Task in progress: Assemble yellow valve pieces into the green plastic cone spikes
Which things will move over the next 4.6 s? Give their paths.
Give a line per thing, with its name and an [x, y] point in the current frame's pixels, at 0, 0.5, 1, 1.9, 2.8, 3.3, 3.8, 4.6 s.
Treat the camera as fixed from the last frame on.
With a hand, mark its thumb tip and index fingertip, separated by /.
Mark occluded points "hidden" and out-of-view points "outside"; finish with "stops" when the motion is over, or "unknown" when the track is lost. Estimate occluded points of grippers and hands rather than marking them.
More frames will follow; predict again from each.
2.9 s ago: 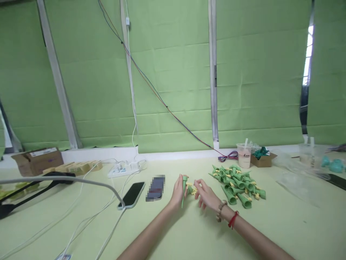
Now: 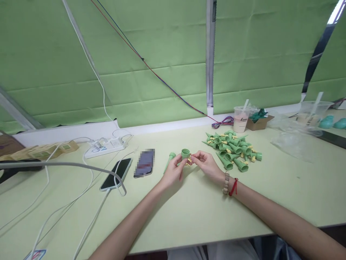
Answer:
green plastic cone spike: [185, 155] [185, 155] [184, 155] [185, 155] [184, 162] [186, 163] [187, 163] [184, 163]
left hand: [188, 158]/[192, 159] [188, 158]/[191, 158] [189, 159]/[192, 155] [190, 159]/[192, 159] [188, 155]/[191, 162] [190, 161]/[192, 166] [193, 161]/[191, 166] [188, 155]/[192, 163]

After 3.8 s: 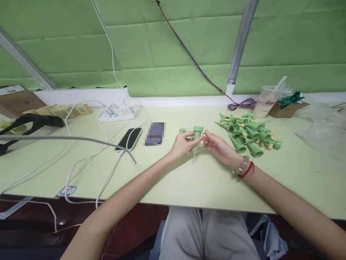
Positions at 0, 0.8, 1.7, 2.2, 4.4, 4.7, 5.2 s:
green plastic cone spike: [197, 138] [193, 138] [198, 135] [196, 134] [215, 127] stops
small yellow valve piece: [204, 136] [202, 137] [204, 133] [202, 135] [222, 127] stops
left hand: [204, 137]/[200, 142] [199, 130]/[202, 139] [203, 134]/[205, 135] [204, 137]/[204, 136] unknown
right hand: [205, 132]/[203, 135] [202, 137]/[201, 137] [208, 129]/[206, 136] [202, 134]/[207, 138] [222, 126]/[222, 130] stops

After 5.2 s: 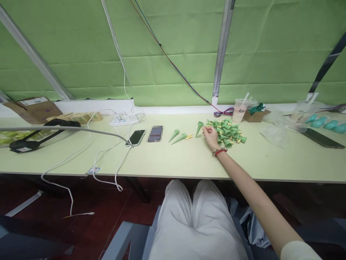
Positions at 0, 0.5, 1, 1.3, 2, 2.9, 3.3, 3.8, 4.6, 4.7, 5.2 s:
green plastic cone spike: [200, 128] [195, 128] [189, 129] [189, 131] [192, 138] [189, 136] [190, 142] [180, 132] stops
small yellow valve piece: [204, 128] hidden hidden hidden [193, 135] hidden hidden hidden [188, 135] stops
right hand: [203, 127]/[205, 130] [200, 127]/[201, 129] [195, 127]/[197, 134] [194, 126]/[196, 134] [195, 130]/[195, 139] [194, 130]/[193, 139] [191, 133]/[195, 141] [187, 130]/[187, 132] [186, 135]/[188, 135] stops

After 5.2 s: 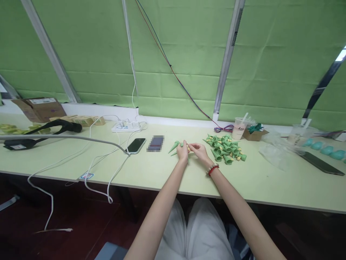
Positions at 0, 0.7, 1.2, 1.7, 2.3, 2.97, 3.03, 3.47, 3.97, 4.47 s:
small yellow valve piece: [189, 147] [189, 147] [189, 148] hidden hidden [189, 146] [189, 146] [192, 146] [196, 146] [192, 148]
right hand: [188, 146]/[188, 146] [189, 145]/[188, 144] [189, 146]/[188, 146] [188, 146]/[187, 145] [188, 146]/[187, 147] [190, 145]/[188, 146] [190, 146]/[189, 146] [189, 147]/[188, 145] [195, 142]/[194, 145] [192, 142]/[191, 146]

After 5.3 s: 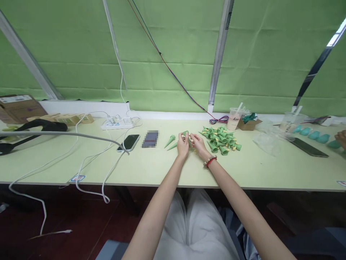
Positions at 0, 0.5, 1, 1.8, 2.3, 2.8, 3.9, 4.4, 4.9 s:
green plastic cone spike: [187, 137] [184, 137] [182, 137] [184, 139] [185, 138] [186, 138] [194, 143] [192, 142] [190, 138]
left hand: [187, 133]/[186, 134] [185, 133]/[188, 137] [183, 133]/[187, 138] [186, 135]/[186, 136] [186, 135]/[186, 136] [188, 135]/[188, 134] [193, 133]/[197, 141] [191, 133]/[194, 144] [189, 132]/[191, 139]

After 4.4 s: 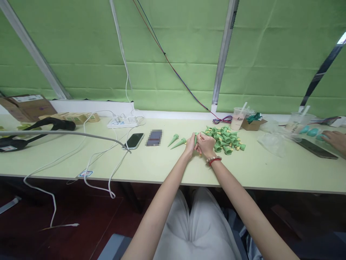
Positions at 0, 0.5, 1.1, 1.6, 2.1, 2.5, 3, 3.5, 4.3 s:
green plastic cone spike: [195, 141] [193, 137] [191, 135] [189, 136] [187, 136] stops
small yellow valve piece: hidden [197, 138] [193, 138] [192, 139] [200, 153] stops
left hand: [195, 131]/[198, 143] [193, 131]/[195, 138] [189, 130]/[192, 138] [187, 130]/[191, 139] [184, 131]/[191, 135] [184, 130]/[191, 135] [180, 131]/[188, 136] [178, 132]/[186, 139] [182, 132]/[186, 137]
right hand: [199, 134]/[201, 143] [197, 133]/[196, 140] [192, 133]/[192, 139] [191, 135]/[192, 138] [197, 136]/[194, 142] [193, 140]/[192, 147] stops

